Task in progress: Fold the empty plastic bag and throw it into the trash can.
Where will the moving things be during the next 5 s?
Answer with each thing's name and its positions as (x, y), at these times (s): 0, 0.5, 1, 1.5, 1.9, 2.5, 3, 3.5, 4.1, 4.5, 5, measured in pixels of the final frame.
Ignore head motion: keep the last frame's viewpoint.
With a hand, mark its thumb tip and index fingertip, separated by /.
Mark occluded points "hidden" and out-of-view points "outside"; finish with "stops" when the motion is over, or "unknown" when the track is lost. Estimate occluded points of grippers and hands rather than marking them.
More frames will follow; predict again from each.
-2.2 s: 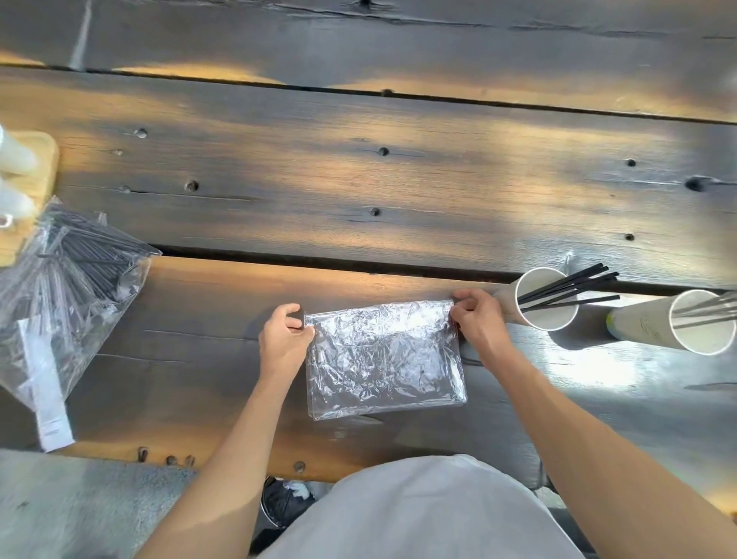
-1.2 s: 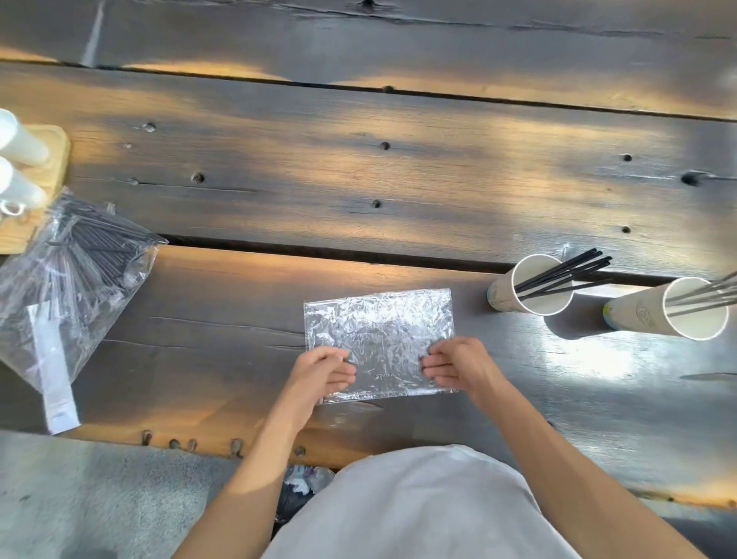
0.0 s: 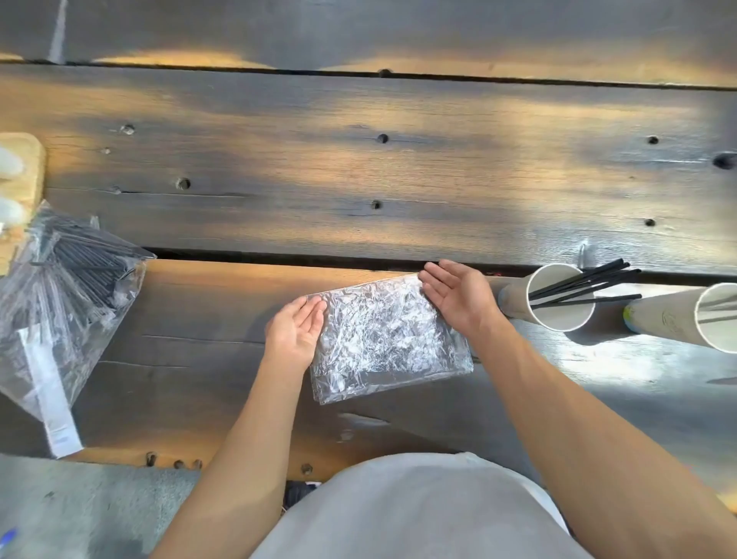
empty clear plastic bag: (386, 339) (387, 335) (386, 327) (387, 306) (380, 298) (383, 296) (383, 293) (384, 315) (387, 335) stops
left hand: (306, 304)/(312, 300) (366, 276)/(374, 264) (377, 273)/(387, 265) (350, 263)/(353, 262) (326, 290)/(331, 278) (324, 307)/(330, 299) (328, 286)/(330, 274) (307, 258)/(326, 285) (329, 315)/(336, 309) (352, 336)/(360, 330) (334, 345)/(330, 340)
right hand: (443, 269)/(434, 264) (458, 313)/(449, 311) (452, 314)/(444, 310) (449, 305)/(462, 278) (441, 287)/(453, 268) (427, 281)/(421, 278) (432, 281)/(420, 282) (442, 265)/(420, 283) (449, 294)/(438, 296) (409, 330)/(400, 328) (452, 322)/(444, 312)

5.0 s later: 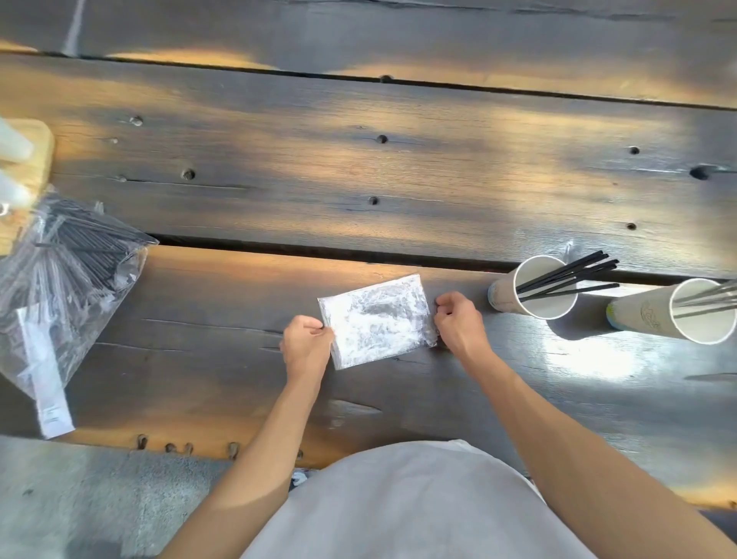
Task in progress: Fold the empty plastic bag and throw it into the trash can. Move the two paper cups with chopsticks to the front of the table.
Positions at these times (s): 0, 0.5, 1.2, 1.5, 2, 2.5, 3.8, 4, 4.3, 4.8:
empty clear plastic bag: (378, 322) (378, 334) (320, 410) (304, 484) (332, 514) (317, 488) (313, 488) (313, 488) (313, 488) hidden
left hand: (329, 332)/(325, 327) (346, 341)/(331, 354) (297, 473)/(298, 486) outside outside (299, 552)/(291, 555) (265, 540)/(258, 548) (241, 555)/outside outside outside
right hand: (444, 313)/(436, 305) (416, 328)/(428, 338) (357, 404)/(358, 404) (320, 471)/(323, 480) (328, 506)/(334, 510) (327, 482)/(328, 485) (296, 492)/(300, 490) (256, 513)/(250, 485) outside/(146, 531) (260, 546)/(262, 421)

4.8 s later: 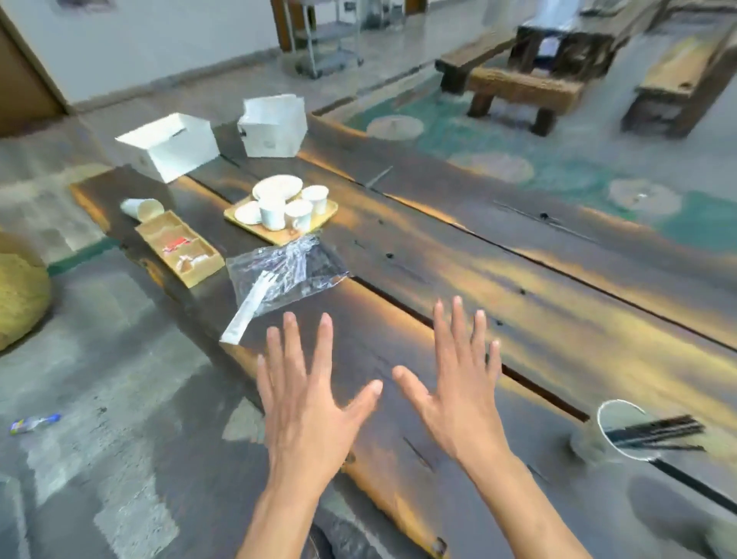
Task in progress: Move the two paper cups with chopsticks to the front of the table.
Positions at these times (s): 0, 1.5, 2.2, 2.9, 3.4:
paper cup with black chopsticks: (616, 435) (601, 431) (594, 426) (631, 311) (635, 270)
left hand: (375, 383)/(319, 316) (660, 477)/(598, 404) (654, 458)/(612, 408) (678, 330)/(649, 292) (674, 280)/(648, 251)
right hand: (400, 365)/(442, 303) outside outside outside outside

